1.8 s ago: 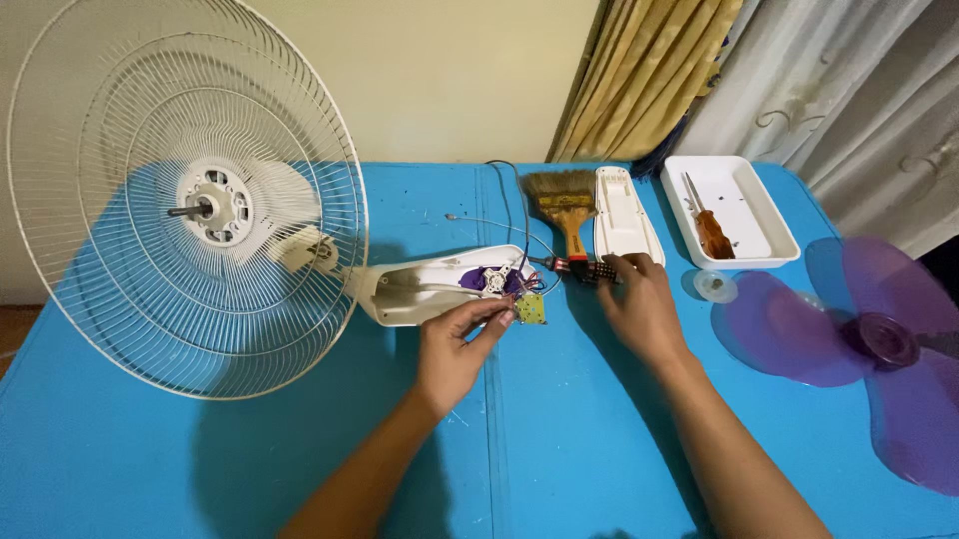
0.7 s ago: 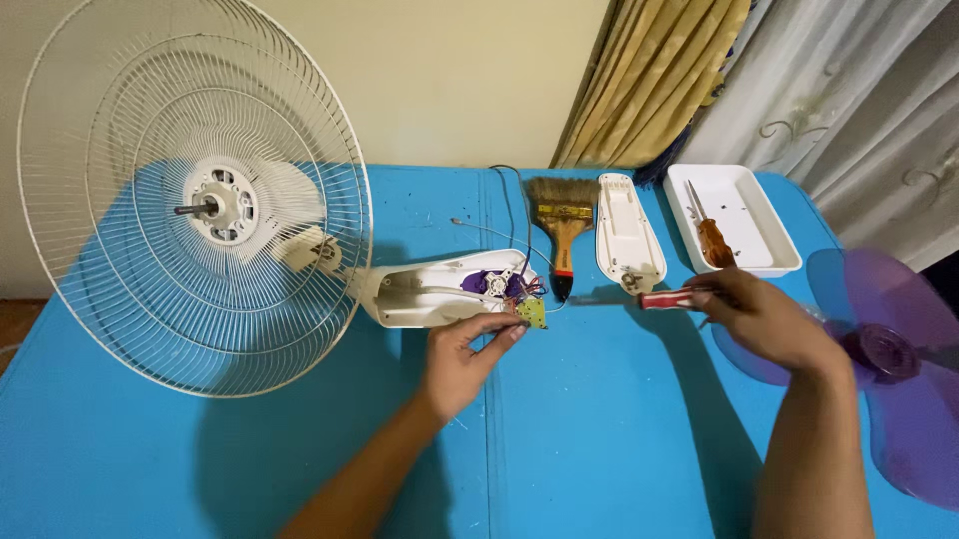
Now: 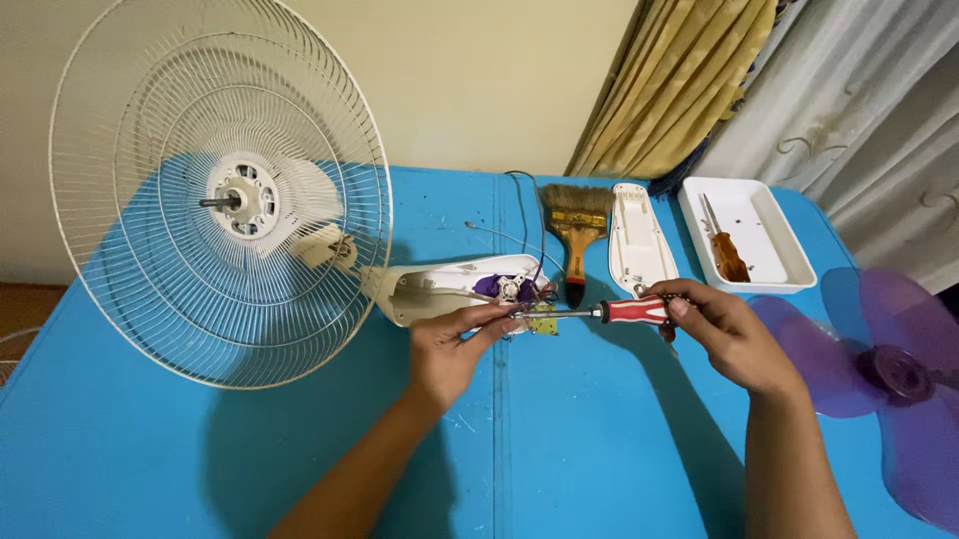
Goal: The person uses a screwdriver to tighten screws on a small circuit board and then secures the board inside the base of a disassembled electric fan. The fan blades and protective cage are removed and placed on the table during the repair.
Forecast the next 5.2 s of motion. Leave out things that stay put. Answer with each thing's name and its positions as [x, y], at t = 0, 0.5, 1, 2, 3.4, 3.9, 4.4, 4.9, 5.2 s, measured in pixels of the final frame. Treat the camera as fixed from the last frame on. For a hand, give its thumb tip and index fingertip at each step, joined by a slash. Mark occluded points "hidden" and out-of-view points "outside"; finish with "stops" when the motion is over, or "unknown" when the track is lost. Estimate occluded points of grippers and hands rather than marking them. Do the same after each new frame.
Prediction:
flag-patterned screwdriver: [611, 311] [608, 313] [588, 319] [568, 335] [571, 338] [579, 356] [594, 347] [610, 322] [598, 331]
small dark metal clip: [479, 326] [481, 326] [466, 328] [462, 325] [460, 320] [464, 322] [476, 319] [518, 337] [534, 346]
left hand: [509, 324]/[507, 305] [508, 323]/[504, 305] [490, 310]/[488, 292] [485, 301]/[487, 280] [486, 305]/[483, 291] [490, 309]/[490, 294] [498, 310]/[501, 300] [531, 340]/[534, 329] [539, 351]/[544, 340]
right hand: [669, 304]/[649, 298] [667, 306]/[646, 301] [642, 328]/[621, 315] [585, 356]/[562, 328] [580, 360]/[562, 336] [592, 351]/[553, 334] [616, 338]/[568, 334] [574, 334]/[578, 327] [562, 347]/[562, 339]

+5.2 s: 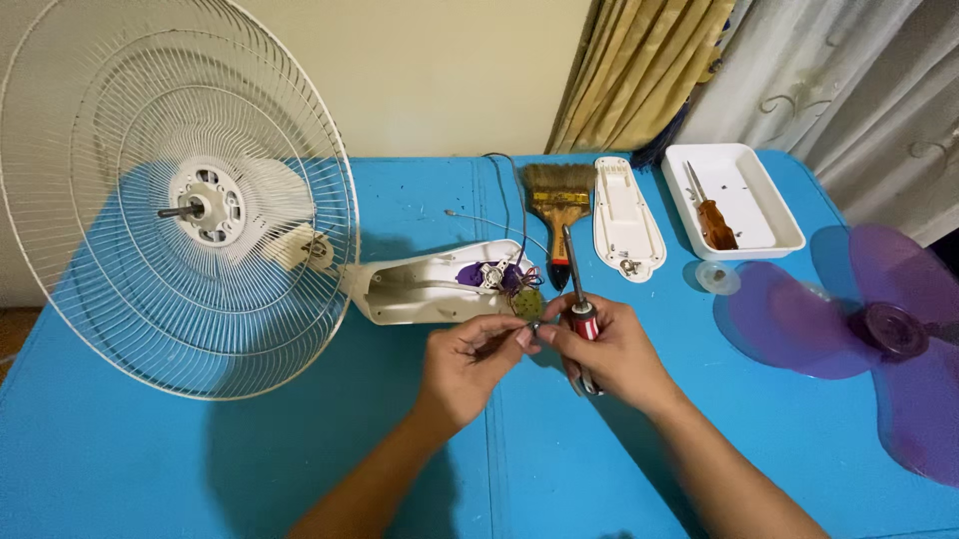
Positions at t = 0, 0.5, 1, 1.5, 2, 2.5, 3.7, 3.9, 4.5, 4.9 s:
flag-patterned screwdriver: [581, 314] [582, 319] [583, 319] [587, 316] [591, 287] [576, 310] [556, 288] stops
left hand: [522, 339]/[527, 327] [523, 339]/[530, 327] [522, 340]/[530, 323] [522, 338]/[529, 326] [520, 334]/[527, 321] [518, 332]/[525, 319] [519, 330]/[521, 316] stops
right hand: [546, 333]/[546, 325] [544, 332]/[543, 325] [547, 330]/[541, 327] [552, 325]/[544, 322] [581, 295]/[591, 289] [573, 323]/[581, 306] [540, 335]/[540, 318] [541, 345]/[534, 323] [539, 337]/[535, 321] [539, 333]/[537, 321]

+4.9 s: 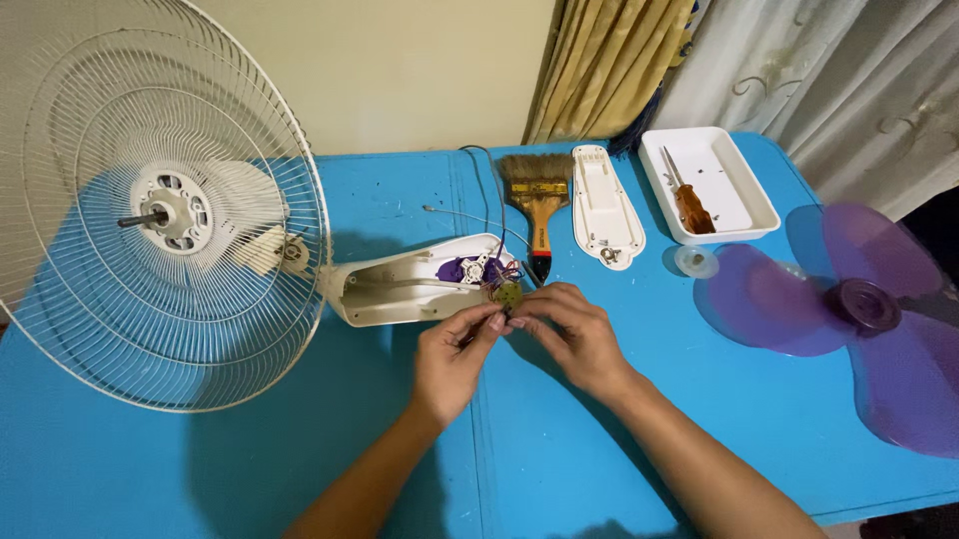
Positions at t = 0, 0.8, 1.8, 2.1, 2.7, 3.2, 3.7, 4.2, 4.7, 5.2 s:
flag-patterned screwdriver: [535, 279] [535, 279] [535, 279] [535, 279] [535, 279] [535, 279] [560, 318] [594, 314] [573, 341] [573, 342]
small dark metal clip: [489, 323] [494, 334] [487, 339] [487, 340] [491, 339] [477, 333] [471, 334] [465, 330] stops
left hand: [499, 322]/[502, 306] [505, 335]/[511, 323] [507, 335]/[509, 313] [508, 334]/[510, 312] [510, 338]/[509, 315] [497, 326]/[499, 309] [498, 327]/[496, 310] [490, 324]/[487, 302] [482, 319]/[477, 295] [482, 320]/[479, 296]
right hand: [520, 327]/[517, 315] [517, 325]/[517, 321] [523, 336]/[513, 315] [519, 332]/[513, 313] [518, 328]/[521, 324] [522, 311]/[526, 312] [548, 322]/[582, 296] [585, 313]/[591, 308] [586, 353]/[564, 338] [579, 350]/[563, 337]

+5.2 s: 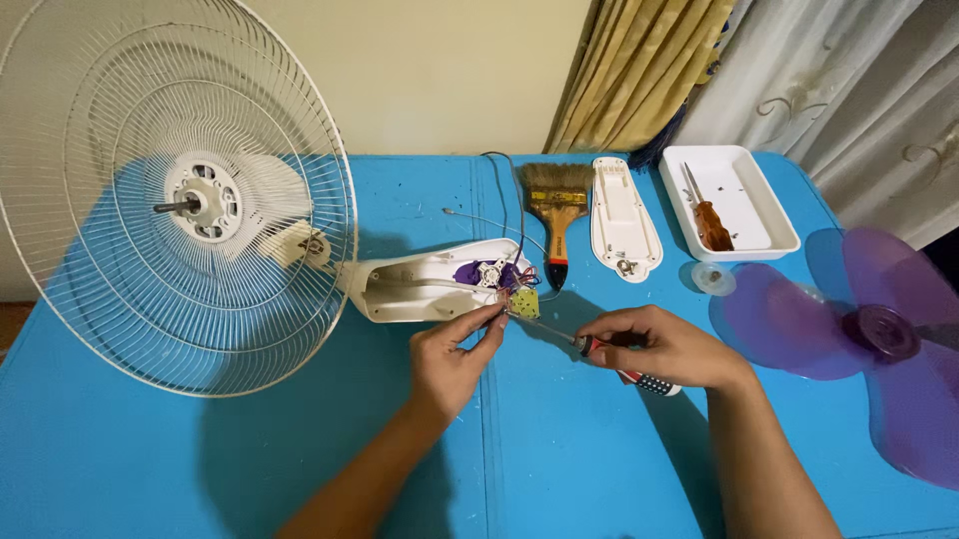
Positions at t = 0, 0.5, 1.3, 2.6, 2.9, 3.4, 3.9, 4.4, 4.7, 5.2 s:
flag-patterned screwdriver: [592, 349] [584, 344] [568, 351] [566, 366] [563, 365] [503, 339] [479, 323] [474, 322] stops
small dark metal clip: [479, 329] [479, 325] [484, 320] [491, 312] [495, 301] [416, 286] [405, 281] [399, 284] stops
left hand: [503, 323]/[501, 298] [497, 321]/[496, 296] [491, 320]/[496, 301] [498, 319]/[498, 295] [480, 306]/[469, 277] [384, 280]/[372, 254] [377, 293]/[377, 258] [378, 293]/[380, 266] [381, 296]/[381, 270] [381, 294]/[383, 276]
right hand: [598, 358]/[581, 344] [590, 355]/[571, 338] [538, 349]/[517, 291] [531, 345]/[509, 294] [533, 343]/[507, 292] [458, 311]/[421, 277] [442, 305]/[414, 276] [431, 307]/[407, 279] stops

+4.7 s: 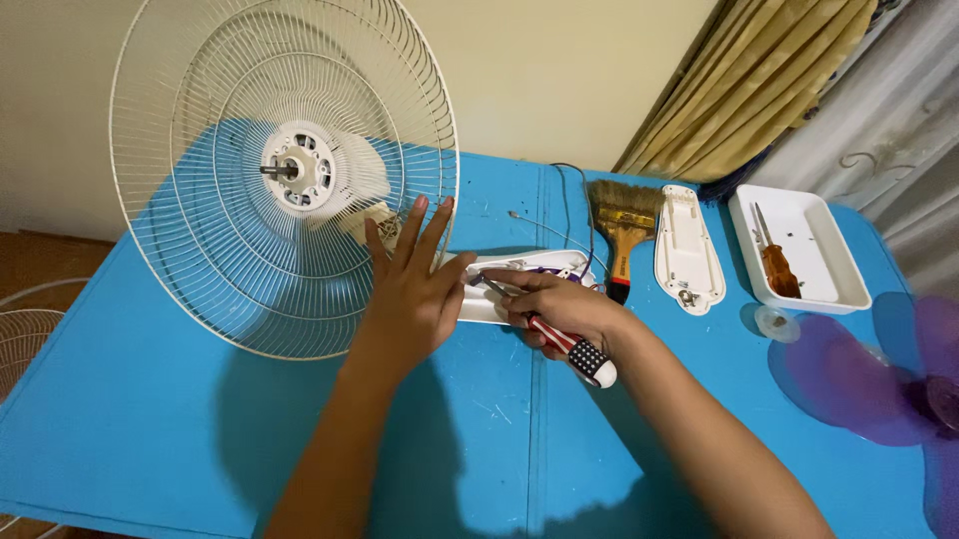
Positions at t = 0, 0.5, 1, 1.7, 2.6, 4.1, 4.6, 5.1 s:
right hand: [504, 303]/[479, 276] [506, 304]/[481, 274] [511, 304]/[484, 272] [503, 304]/[485, 271] [516, 299]/[507, 297] [498, 299]/[508, 311] [505, 288]/[499, 306] [505, 288]/[502, 294]

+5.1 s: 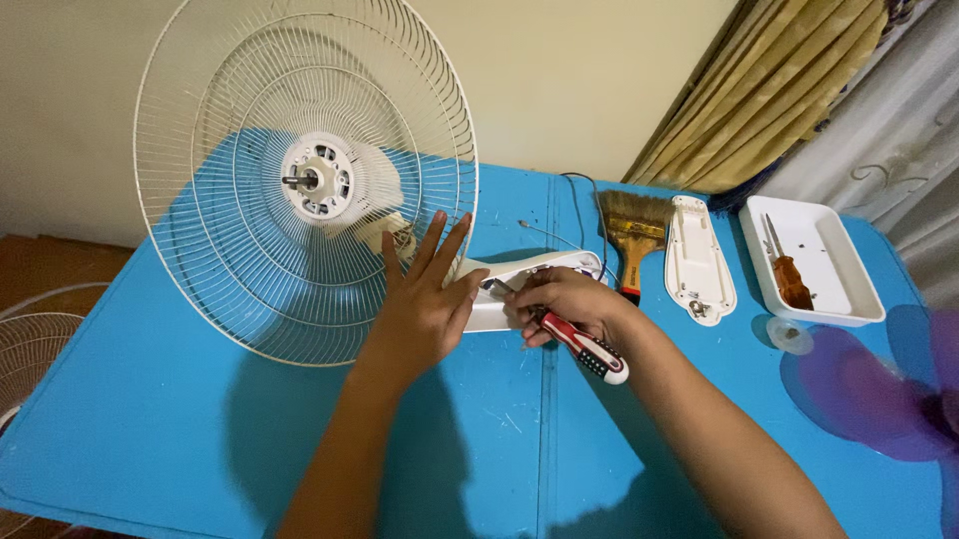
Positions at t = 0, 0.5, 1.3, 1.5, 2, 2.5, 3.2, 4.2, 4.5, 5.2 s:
flag-patterned screwdriver: [556, 325] [558, 324] [555, 324] [556, 324] [559, 328] [632, 326] [648, 346] [580, 307] [568, 295] [564, 297]
right hand: [517, 298]/[513, 304] [515, 300]/[516, 308] [513, 293]/[512, 305] [516, 289]/[509, 300] [518, 290]/[514, 310] [624, 331]/[627, 335] [634, 358]/[647, 330] [596, 330]/[598, 312] [586, 318]/[588, 291] [581, 319]/[584, 294]

